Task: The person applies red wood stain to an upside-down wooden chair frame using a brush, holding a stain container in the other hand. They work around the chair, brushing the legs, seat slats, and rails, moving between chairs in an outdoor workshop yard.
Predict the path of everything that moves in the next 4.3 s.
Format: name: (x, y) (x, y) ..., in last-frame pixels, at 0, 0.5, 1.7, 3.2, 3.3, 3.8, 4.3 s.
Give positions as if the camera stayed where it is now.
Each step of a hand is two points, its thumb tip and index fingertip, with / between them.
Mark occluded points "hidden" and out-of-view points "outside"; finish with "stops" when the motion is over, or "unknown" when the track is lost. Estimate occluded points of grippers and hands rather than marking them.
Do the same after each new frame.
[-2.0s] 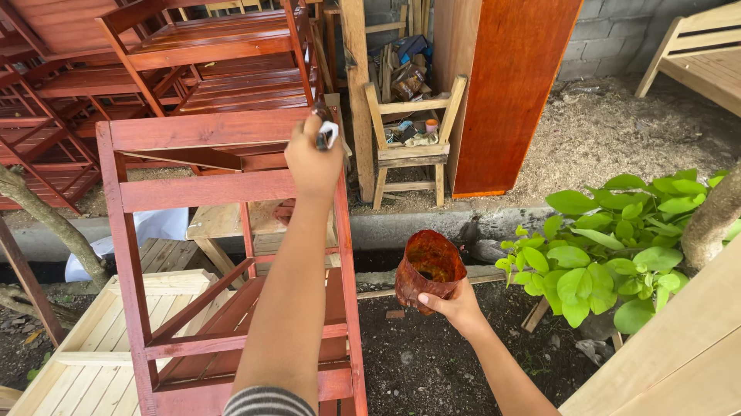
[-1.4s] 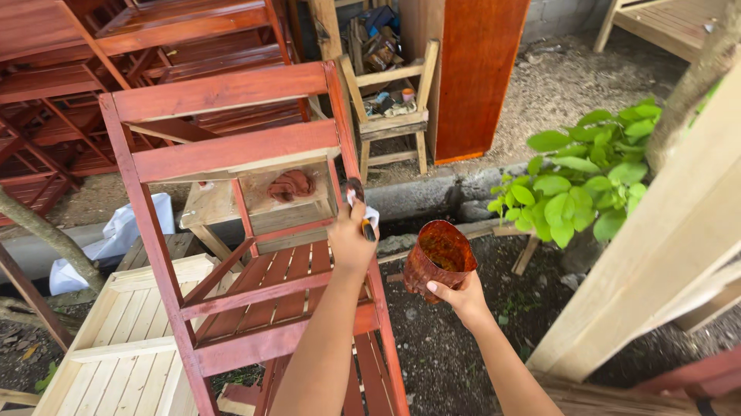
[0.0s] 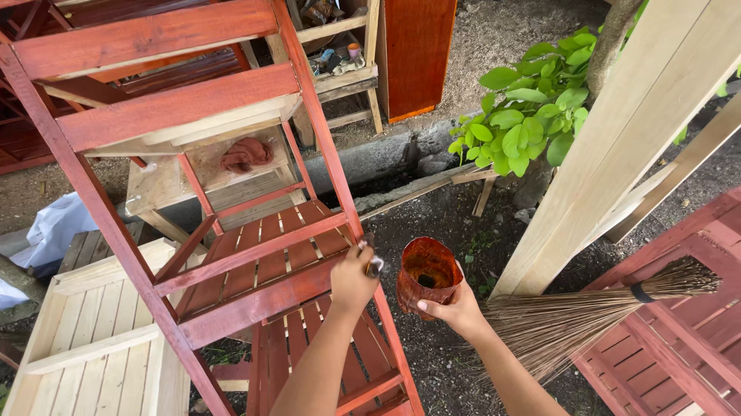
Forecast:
paintbrush with black and yellow handle: (372, 259) (329, 193) (341, 186) (386, 334) (390, 348) (356, 283) (387, 360)
red-stained plastic stain container: (427, 276) (431, 285) (428, 281) (450, 331) (456, 339) (471, 364) (465, 379)
left hand: (370, 263)/(372, 251) (334, 198)/(325, 187) (344, 193)/(345, 185) (389, 331)/(383, 319) (392, 347)/(387, 338) (362, 283)/(355, 275) (392, 368)/(390, 352)
right hand: (420, 303)/(433, 262) (424, 311)/(436, 268) (421, 308)/(433, 264) (444, 358)/(454, 316) (450, 368)/(459, 326) (467, 392)/(474, 349) (461, 409)/(468, 364)

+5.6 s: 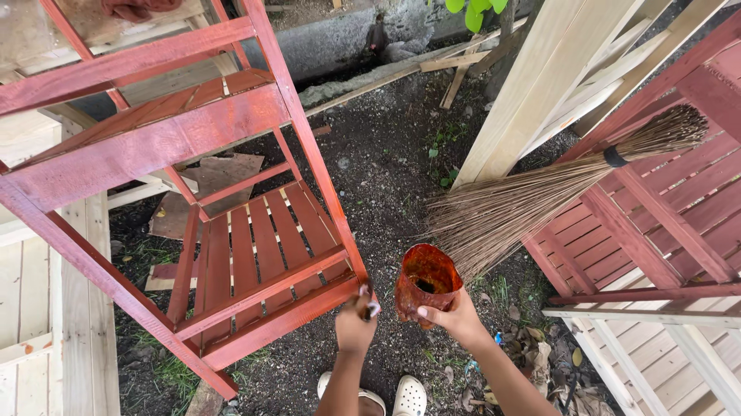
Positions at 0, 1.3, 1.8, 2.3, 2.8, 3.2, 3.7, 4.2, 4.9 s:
paintbrush with black and yellow handle: (368, 303) (374, 305) (389, 357) (326, 307) (239, 202) (218, 156) (194, 128) (186, 62) (49, 110)
red-stained plastic stain container: (427, 284) (432, 297) (442, 308) (386, 256) (367, 198) (336, 162) (328, 137) (354, 86) (269, 75)
left hand: (374, 301)/(366, 285) (379, 309)/(377, 292) (395, 356)/(395, 337) (336, 296)/(324, 288) (242, 188)/(243, 179) (221, 154)/(222, 139) (195, 121)/(200, 118) (191, 44)/(187, 46) (52, 94)/(42, 101)
right hand: (420, 309)/(431, 271) (423, 319)/(437, 286) (431, 325)/(445, 298) (374, 289)/(393, 241) (352, 226)/(380, 179) (316, 185)/(344, 142) (311, 155)/(341, 117) (339, 104)/(362, 71) (266, 103)/(273, 59)

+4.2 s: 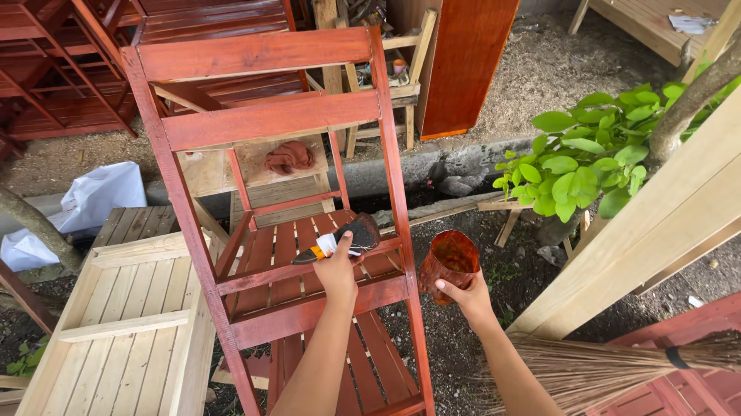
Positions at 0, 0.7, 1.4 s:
paintbrush with black and yellow handle: (339, 242) (250, 267) (237, 313)
red-stained plastic stain container: (449, 266) (390, 253) (343, 282)
left hand: (347, 233)/(340, 229) (256, 258)/(247, 260) (262, 305)/(242, 292)
right hand: (438, 280)/(456, 253) (387, 275)/(392, 239) (343, 317)/(340, 264)

